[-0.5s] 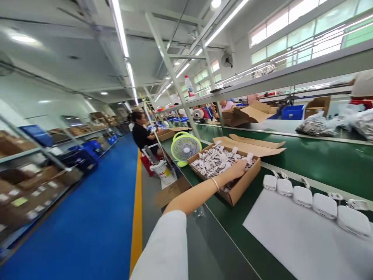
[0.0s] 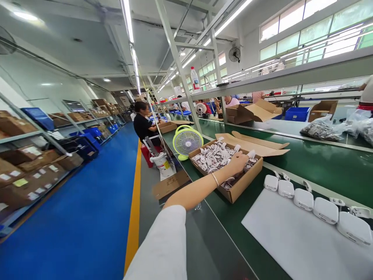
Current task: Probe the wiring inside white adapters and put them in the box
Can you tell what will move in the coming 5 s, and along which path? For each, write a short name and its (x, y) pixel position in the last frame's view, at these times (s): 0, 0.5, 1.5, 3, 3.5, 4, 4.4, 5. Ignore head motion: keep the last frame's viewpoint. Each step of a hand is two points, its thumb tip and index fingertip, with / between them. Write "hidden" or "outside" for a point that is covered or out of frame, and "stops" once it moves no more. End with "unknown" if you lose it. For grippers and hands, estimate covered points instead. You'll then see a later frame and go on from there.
white adapter with exposed wires: (354, 229) (354, 229) (359, 234) (368, 276) outside outside (372, 278) outside
left hand: (251, 163)/(250, 159) (285, 194)/(285, 195) (352, 239)/(369, 221) outside outside (352, 278)/outside outside outside

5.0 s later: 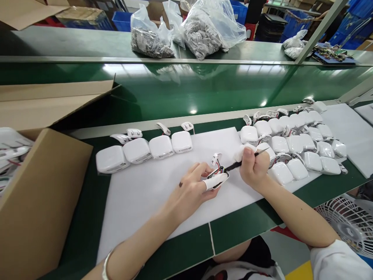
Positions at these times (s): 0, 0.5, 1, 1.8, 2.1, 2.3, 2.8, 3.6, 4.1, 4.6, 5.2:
black probing tool: (237, 165) (232, 166) (237, 162) (234, 165) (237, 153) (230, 165) (232, 165) (239, 166) (239, 164) (235, 163) (238, 161)
right hand: (244, 149)/(249, 167) (238, 144)/(234, 166) (245, 142)/(244, 165) (238, 140)/(232, 162) (230, 147)/(228, 166) (237, 144)/(230, 165) (238, 144)/(233, 165) (233, 156)/(227, 168) (238, 159)/(227, 167) (233, 156)/(232, 168) (223, 157)/(229, 168)

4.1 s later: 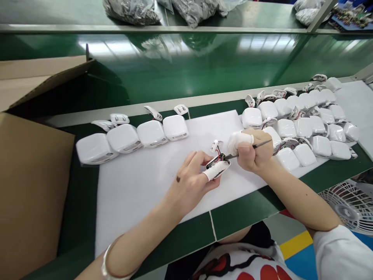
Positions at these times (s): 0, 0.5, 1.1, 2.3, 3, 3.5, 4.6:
black probing tool: (242, 152) (238, 150) (241, 147) hidden (232, 153) (244, 148) (249, 149)
right hand: (243, 145)/(228, 155) (236, 142)/(234, 156) (224, 142)/(230, 156) unknown

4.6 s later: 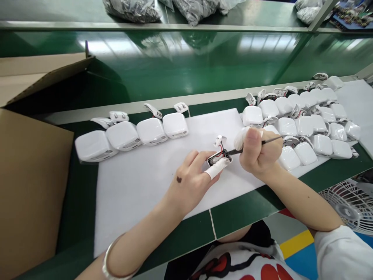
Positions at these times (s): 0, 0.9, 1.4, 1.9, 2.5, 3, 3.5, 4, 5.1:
black probing tool: (251, 146) (244, 151) (241, 151) (244, 149) (244, 142) (237, 144) (248, 136) (245, 131) (246, 155)
right hand: (248, 134)/(238, 153) (244, 138)/(235, 156) (244, 135)/(237, 156) (241, 139)/(239, 158) (256, 113)/(260, 147) (239, 121)/(237, 146) (248, 113)/(249, 143) (237, 122)/(233, 145) (252, 140)/(251, 162)

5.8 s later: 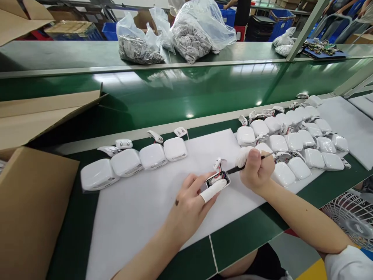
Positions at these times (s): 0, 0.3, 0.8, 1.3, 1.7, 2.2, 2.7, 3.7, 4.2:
black probing tool: (244, 166) (241, 170) (240, 167) (243, 170) (233, 171) (246, 165) (230, 165) (231, 169) (236, 172)
right hand: (250, 153)/(248, 175) (240, 162)/(236, 177) (231, 158)/(233, 178) (248, 151)/(243, 176) (239, 149)/(241, 174) (250, 148)/(247, 175) (224, 163)/(228, 177) (222, 154)/(235, 172) (226, 155)/(236, 174)

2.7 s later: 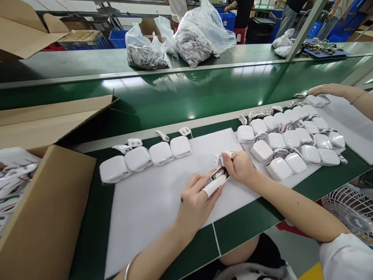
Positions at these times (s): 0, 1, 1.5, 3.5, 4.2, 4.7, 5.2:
black probing tool: (230, 159) (231, 164) (235, 166) (240, 153) (235, 159) (232, 163) (232, 165)
white adapter with exposed wires: (219, 177) hidden hidden outside outside hidden hidden
right hand: (224, 157)/(228, 171) (222, 150)/(234, 166) (226, 151)/(235, 168) (237, 140)/(239, 144) (230, 147)/(234, 151) (227, 151)/(230, 155) (227, 149)/(231, 159)

